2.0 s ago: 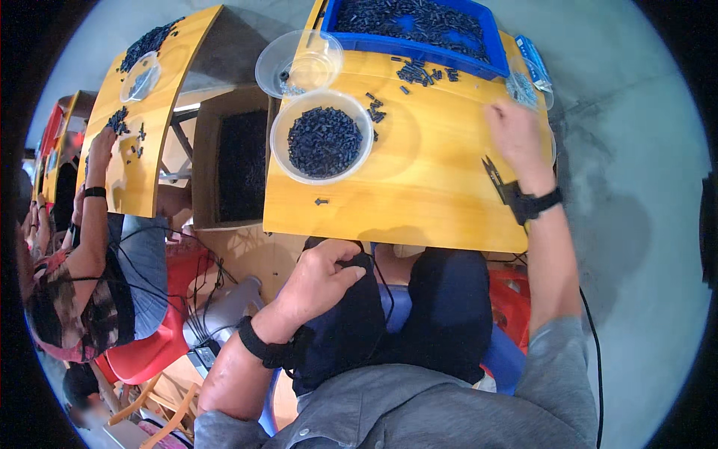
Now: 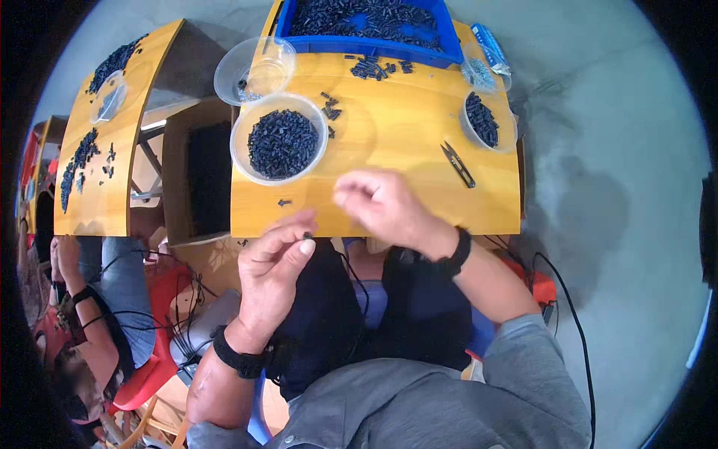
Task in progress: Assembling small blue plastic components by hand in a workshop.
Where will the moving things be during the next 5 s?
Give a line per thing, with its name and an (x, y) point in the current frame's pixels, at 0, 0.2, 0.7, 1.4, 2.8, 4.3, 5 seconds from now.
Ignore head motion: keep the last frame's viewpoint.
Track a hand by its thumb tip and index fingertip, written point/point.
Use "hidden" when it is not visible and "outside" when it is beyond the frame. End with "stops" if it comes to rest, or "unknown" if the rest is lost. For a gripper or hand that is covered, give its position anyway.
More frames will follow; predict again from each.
small dark blue plastic housing: (309, 236) (326, 245) (328, 253) (328, 251) (337, 244) (339, 249) (337, 252)
tiny pale insert pin: hidden hidden hidden hidden (346, 235) (341, 243) (336, 248)
left hand: (309, 245)/(313, 235) (323, 251)/(330, 246) (327, 261)/(325, 261) (324, 257)/(323, 253) (333, 253)/(339, 242) (335, 254)/(341, 249) (338, 255)/(342, 252)
right hand: (351, 195)/(348, 192) (437, 121)/(438, 115) (433, 131)/(438, 126) (453, 128)/(450, 128) (358, 230)/(346, 229) (349, 239)/(341, 245) (346, 246)/(340, 245)

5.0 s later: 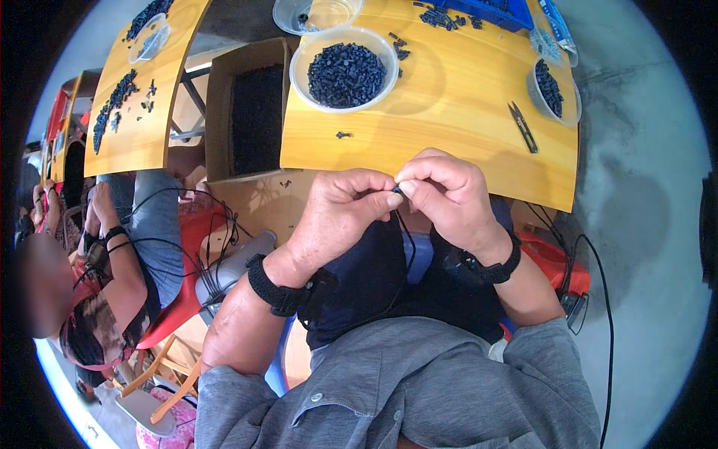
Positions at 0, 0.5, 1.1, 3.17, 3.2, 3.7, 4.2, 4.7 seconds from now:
tiny blue plastic cap: hidden hidden hidden (421, 147) (418, 153) (395, 176) (395, 182) (395, 186)
left hand: (398, 195)/(402, 192) (394, 192)/(400, 190) (390, 210)/(395, 208) (387, 189)/(392, 182) (387, 190)/(391, 183) (389, 189)/(396, 185) (392, 192)/(398, 188) (394, 191)/(403, 192)
right hand: (408, 185)/(402, 183) (411, 190)/(407, 182) (410, 202)/(406, 199) (433, 138)/(423, 138) (428, 149)/(418, 148) (405, 176)/(398, 169) (405, 184)/(403, 175) (407, 190)/(402, 179)

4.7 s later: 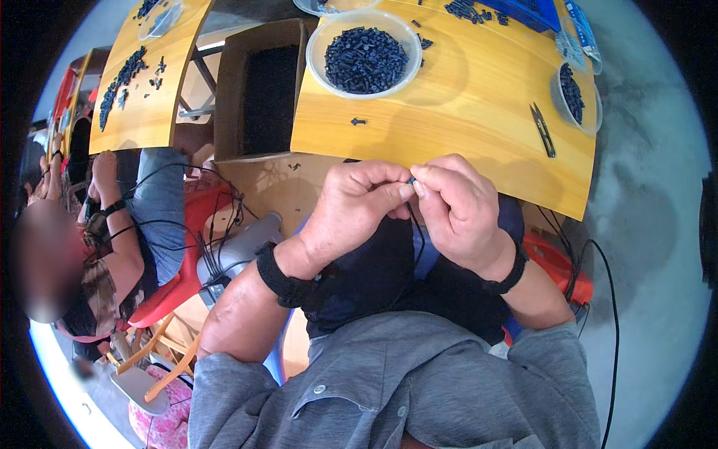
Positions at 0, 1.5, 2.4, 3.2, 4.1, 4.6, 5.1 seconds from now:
small dark blue plastic housing: (411, 182) (423, 187) (421, 183) (421, 196) hidden hidden hidden
tiny blue plastic cap: (412, 180) (427, 183) (424, 178) (423, 194) hidden hidden hidden
left hand: (410, 184)/(418, 186) (417, 198)/(425, 192) (414, 195)/(422, 187) (414, 203)/(428, 204) (396, 198)/(398, 168) (393, 220)/(398, 193) (394, 223)/(399, 198)
right hand: (424, 184)/(420, 172) (446, 171)/(430, 183) (449, 150)/(432, 182) (425, 167)/(430, 226) (544, 107)/(541, 133) (539, 57)/(539, 59) (481, 24)/(482, 22)

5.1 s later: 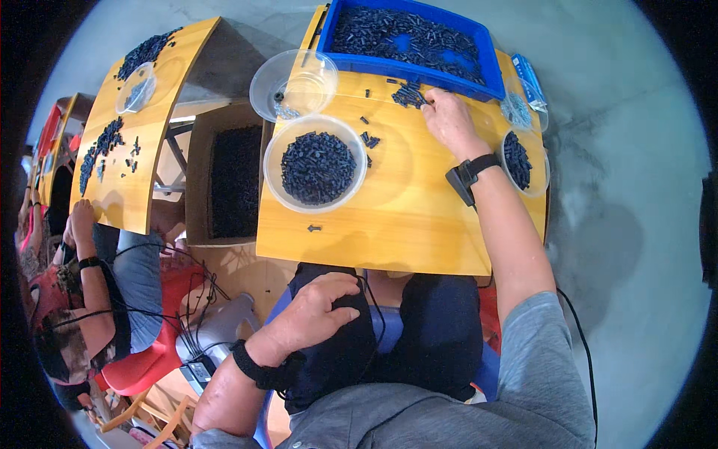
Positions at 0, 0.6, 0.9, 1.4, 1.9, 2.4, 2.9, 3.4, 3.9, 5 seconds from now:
small dark blue plastic housing: hidden (420, 132) (410, 168) (363, 250) (360, 270) (356, 288) (357, 274) stops
left hand: (354, 315)/(356, 291) (352, 307)/(356, 283) (352, 299)/(354, 281) (342, 276)/(343, 256) (350, 286)/(354, 281) (351, 292)/(354, 294) (352, 281)/(359, 272) (351, 281)/(358, 271) (357, 282)/(363, 277) (353, 279)/(361, 276)
right hand: (427, 104)/(429, 101) (429, 135)/(419, 133) (423, 169)/(411, 163) (375, 244)/(369, 248) (350, 281)/(351, 285) (470, 112)/(474, 117) (470, 103)/(475, 105) (452, 135)/(446, 133) (374, 272)/(368, 276) (366, 282)/(359, 279)

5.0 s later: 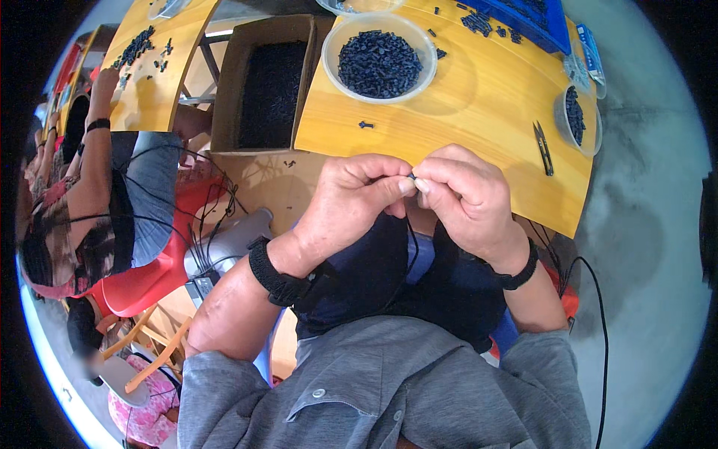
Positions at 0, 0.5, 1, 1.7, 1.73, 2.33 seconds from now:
small dark blue plastic housing: (411, 176) (412, 189) (413, 200) (409, 197) (408, 195) (405, 187)
tiny pale insert pin: hidden hidden (415, 200) (410, 196) (409, 194) (407, 185)
left hand: (407, 180)/(415, 180) (401, 184)/(410, 183) (407, 205)/(412, 205) (403, 204)/(408, 203) (402, 202)/(408, 201) (401, 192)/(404, 191)
right hand: (425, 184)/(419, 177) (418, 189)/(413, 180) (469, 52)/(465, 53) (437, 32)/(442, 31) (439, 30)/(444, 30) (475, 42)/(478, 42)

